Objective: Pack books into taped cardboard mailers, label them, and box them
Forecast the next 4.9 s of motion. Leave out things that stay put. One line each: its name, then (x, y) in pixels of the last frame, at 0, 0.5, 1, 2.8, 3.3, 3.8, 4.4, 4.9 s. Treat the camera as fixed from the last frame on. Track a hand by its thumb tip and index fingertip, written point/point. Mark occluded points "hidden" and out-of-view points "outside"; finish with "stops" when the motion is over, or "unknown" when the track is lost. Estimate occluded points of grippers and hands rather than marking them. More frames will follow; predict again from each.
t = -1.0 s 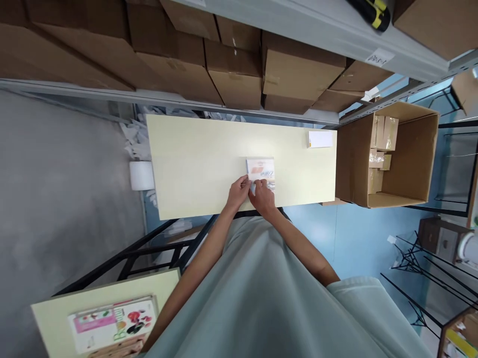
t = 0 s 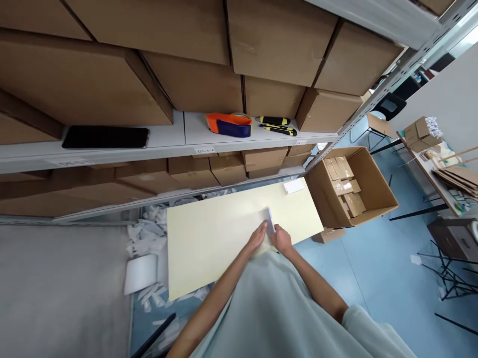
slim yellow and black utility knife: (279, 129) (279, 129) (279, 129) hidden hidden (274, 220) (270, 216) (266, 215)
left hand: (269, 224)/(269, 221) (278, 233)/(275, 230) (277, 218)/(275, 213) unknown
right hand: (274, 233)/(274, 230) (291, 223)/(289, 222) (281, 168)/(280, 161) unknown

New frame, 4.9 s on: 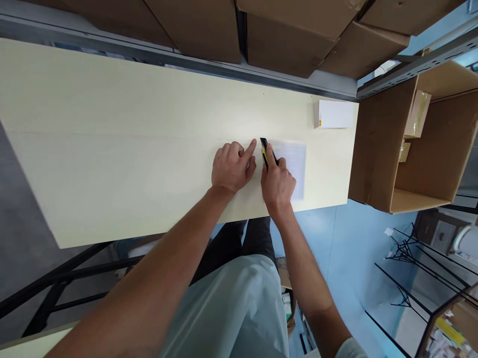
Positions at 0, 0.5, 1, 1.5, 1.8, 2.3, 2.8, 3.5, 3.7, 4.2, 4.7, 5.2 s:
slim yellow and black utility knife: (267, 155) (267, 158) (269, 152) (269, 153) (268, 157) (269, 166) (270, 178) (271, 196) (271, 201) (271, 216) (304, 222) outside
right hand: (268, 166)/(270, 140) (269, 173)/(267, 147) (270, 167)/(271, 136) (267, 170)/(263, 139) (268, 175)/(263, 145) (272, 185)/(263, 157) (274, 197)/(265, 172) (277, 215)/(267, 191) (278, 220)/(268, 197) (278, 234)/(268, 211) (312, 245)/(307, 215) outside

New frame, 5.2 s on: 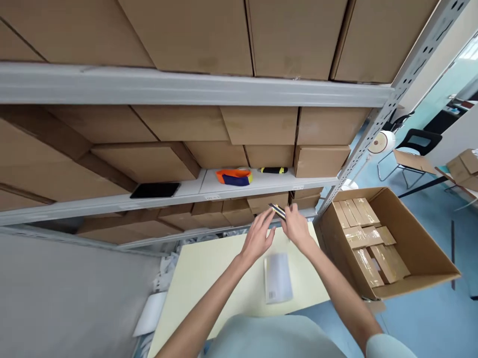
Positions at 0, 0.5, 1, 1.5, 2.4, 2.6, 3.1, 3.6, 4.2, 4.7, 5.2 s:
book in translucent white wrap: (278, 277) (278, 277) (278, 277) (282, 272) (287, 270) (287, 269) (271, 271) (261, 276) (215, 307) (170, 309) (144, 316)
slim yellow and black utility knife: (279, 211) (269, 179) (277, 181) stops
left hand: (273, 227)/(276, 211) (270, 211)/(272, 200) (266, 275)/(265, 273) (274, 278)/(273, 281) (270, 276)/(270, 279) (274, 268)/(276, 271) (268, 272)/(268, 274) (272, 284)/(273, 285) (196, 313)/(211, 304) (138, 328)/(159, 311) (103, 339)/(124, 322)
right hand: (283, 220)/(284, 213) (276, 182)/(271, 181) (293, 252)/(293, 249) (290, 271)/(294, 268) (289, 267)/(292, 269) (291, 267)/(292, 266) (280, 269)/(283, 264) (265, 276)/(268, 286) (221, 298)/(229, 303) (169, 317)/(184, 311) (147, 327)/(157, 313)

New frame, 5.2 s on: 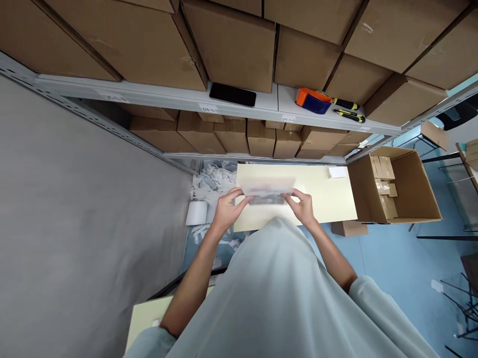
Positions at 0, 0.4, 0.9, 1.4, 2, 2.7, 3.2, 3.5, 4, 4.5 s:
book in translucent white wrap: (267, 191) (273, 196) (280, 191) (264, 187) (249, 180) stops
left hand: (251, 196)/(253, 192) (258, 187)/(258, 188) (264, 178)/(269, 186) (253, 195)/(255, 187) (243, 189)/(244, 182) (225, 216)/(220, 213) (236, 296)/(228, 291) outside outside outside
right hand: (283, 195)/(280, 190) (289, 187)/(286, 190) (301, 179)/(292, 190) unknown

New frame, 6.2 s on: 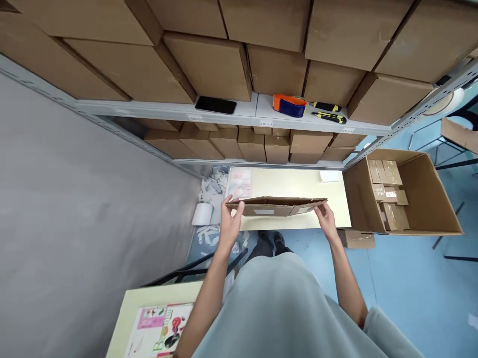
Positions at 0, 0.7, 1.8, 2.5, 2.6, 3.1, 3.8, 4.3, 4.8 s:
brown cardboard mailer box with white label: (275, 207) (280, 188) (287, 180) (287, 179) (286, 180) (287, 181) (288, 179) (287, 179) (278, 174)
right hand: (315, 205)/(313, 202) (299, 191)/(306, 186) (299, 191)/(299, 185) (306, 186)/(308, 168) (305, 185)/(305, 174) (306, 181)/(306, 179) (306, 181)/(306, 179) (305, 182)/(306, 180) (298, 156)/(301, 151)

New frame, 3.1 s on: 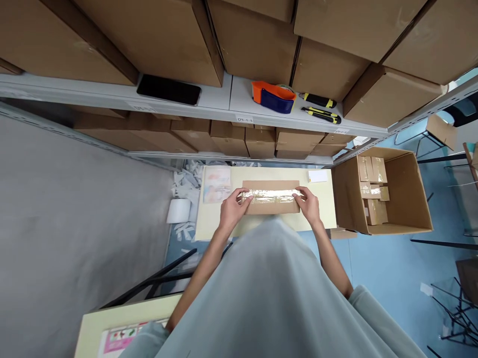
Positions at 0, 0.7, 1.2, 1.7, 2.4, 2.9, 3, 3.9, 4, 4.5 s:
orange and blue tape dispenser: (273, 96) (273, 96) (273, 96) (273, 96) (267, 95) (275, 170) (275, 181) (269, 204) (267, 206) (274, 210)
left hand: (251, 197)/(249, 194) (256, 192)/(252, 190) (255, 191)/(251, 189) (249, 172)/(249, 170) (252, 134)/(259, 134) (267, 191)/(266, 191) (269, 199)/(267, 198) (243, 200)/(246, 186) (250, 198)/(251, 189) (264, 205)/(265, 209)
right hand: (294, 194)/(295, 190) (294, 193)/(294, 188) (293, 192)/(295, 188) (286, 167)/(289, 159) (278, 109)/(276, 98) (272, 186)/(273, 180) (272, 196)/(273, 190) (263, 220)/(263, 208) (264, 222)/(265, 210) (272, 225)/(271, 214)

